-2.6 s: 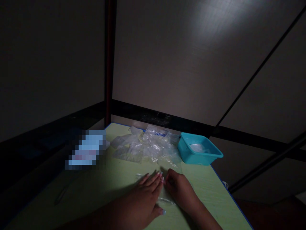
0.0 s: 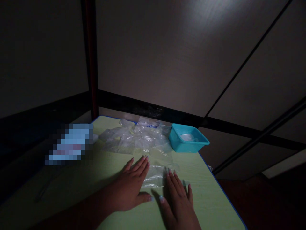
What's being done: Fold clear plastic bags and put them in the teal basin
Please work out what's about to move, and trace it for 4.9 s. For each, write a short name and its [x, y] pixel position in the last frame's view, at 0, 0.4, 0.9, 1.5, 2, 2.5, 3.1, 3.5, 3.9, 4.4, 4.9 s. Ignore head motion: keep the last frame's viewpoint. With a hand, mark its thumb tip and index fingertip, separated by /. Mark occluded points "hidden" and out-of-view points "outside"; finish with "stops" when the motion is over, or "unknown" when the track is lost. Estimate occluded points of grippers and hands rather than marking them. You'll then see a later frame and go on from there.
clear plastic bag: [154, 177] [154, 176] [154, 174] [156, 174] [155, 173] [156, 173] [156, 172] [155, 173] [155, 173] [155, 173] [160, 173]
right hand: [163, 198]/[166, 174] [172, 188]/[174, 170] [169, 190]/[171, 169] [174, 192]/[174, 171] [167, 201]/[169, 176] [167, 200]/[168, 177] [179, 192]/[181, 174] [179, 191]/[183, 172] [150, 197]/[151, 170] [170, 177]/[168, 161] [173, 172]/[173, 158]

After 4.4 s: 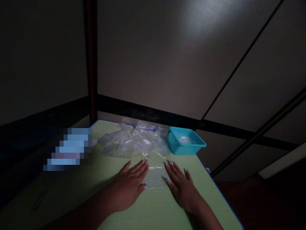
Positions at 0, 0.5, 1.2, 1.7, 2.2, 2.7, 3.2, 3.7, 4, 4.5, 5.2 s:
clear plastic bag: [154, 177] [160, 176] [154, 177] [154, 177] [151, 179] [149, 177] [149, 175] [149, 171] stops
left hand: [146, 186]/[152, 168] [155, 192]/[160, 170] [175, 191]/[170, 169] [138, 160]/[139, 157] [134, 151]/[130, 157] [135, 153]/[132, 159] [138, 163]/[132, 167] [134, 161]/[131, 163] [133, 160]/[132, 162] [141, 172]/[152, 166] [138, 173]/[147, 162]
right hand: [169, 180]/[167, 164] [172, 175]/[171, 161] [170, 177]/[167, 163] [169, 176]/[168, 160] [149, 175]/[151, 163] [150, 173]/[152, 168] [150, 170]/[150, 168] [154, 163]/[154, 165] [154, 164]/[153, 165] [153, 163]/[154, 164] [146, 170]/[147, 156]

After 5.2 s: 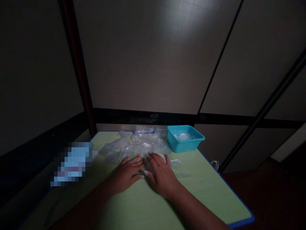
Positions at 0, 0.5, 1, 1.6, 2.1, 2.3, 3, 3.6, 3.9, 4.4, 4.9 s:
clear plastic bag: [150, 171] [152, 169] [153, 170] [153, 170] [142, 169] [143, 169] [148, 171] [159, 168] [157, 168] [159, 168] [157, 174]
left hand: [141, 176]/[148, 164] [141, 175]/[146, 161] [142, 177]/[146, 162] [141, 179]/[146, 161] [142, 180]/[144, 160] [142, 180]/[144, 159] [142, 180]/[142, 158] [172, 186]/[170, 165] [180, 178]/[172, 161] [161, 179]/[158, 163] [139, 169]/[137, 168]
right hand: [147, 172]/[147, 158] [161, 190]/[162, 170] [162, 186]/[164, 167] [180, 183]/[180, 168] unknown

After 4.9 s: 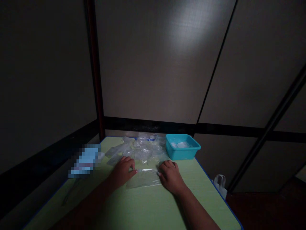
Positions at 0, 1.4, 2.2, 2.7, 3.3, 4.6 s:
right hand: [161, 174]/[160, 170] [151, 174]/[150, 171] [152, 174]/[150, 172] [153, 173]/[150, 171] [151, 172]/[150, 171] [148, 173]/[145, 165]

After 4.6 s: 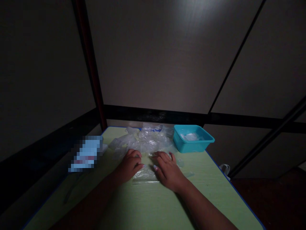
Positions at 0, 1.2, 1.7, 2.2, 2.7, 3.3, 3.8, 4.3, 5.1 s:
clear plastic bag: [154, 173] [158, 172] [155, 172] [155, 171] [158, 170] [160, 172] [158, 172] [155, 171] [162, 171]
left hand: [143, 165]/[139, 168] [165, 191]/[159, 166] [154, 187]/[151, 166] [155, 182]/[154, 161] [156, 181]/[152, 163] [157, 182]/[151, 161] [158, 182]/[152, 162] [149, 185]/[143, 165] [167, 187]/[164, 166]
right hand: [157, 168]/[153, 158] [152, 183]/[149, 160] [151, 186]/[151, 158] [151, 184]/[150, 158] [155, 183]/[155, 159] [180, 176]/[178, 160] [159, 178]/[160, 160] unknown

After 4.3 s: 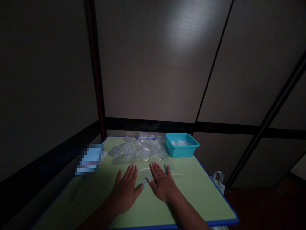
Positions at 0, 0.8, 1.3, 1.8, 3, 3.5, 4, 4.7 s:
clear plastic bag: [149, 174] [155, 173] [153, 174] [154, 173] [152, 175] [141, 176] [139, 174] [144, 173]
left hand: [143, 185]/[138, 169] [158, 186]/[156, 169] [160, 188]/[156, 170] [160, 188]/[156, 167] [162, 189]/[155, 170] unknown

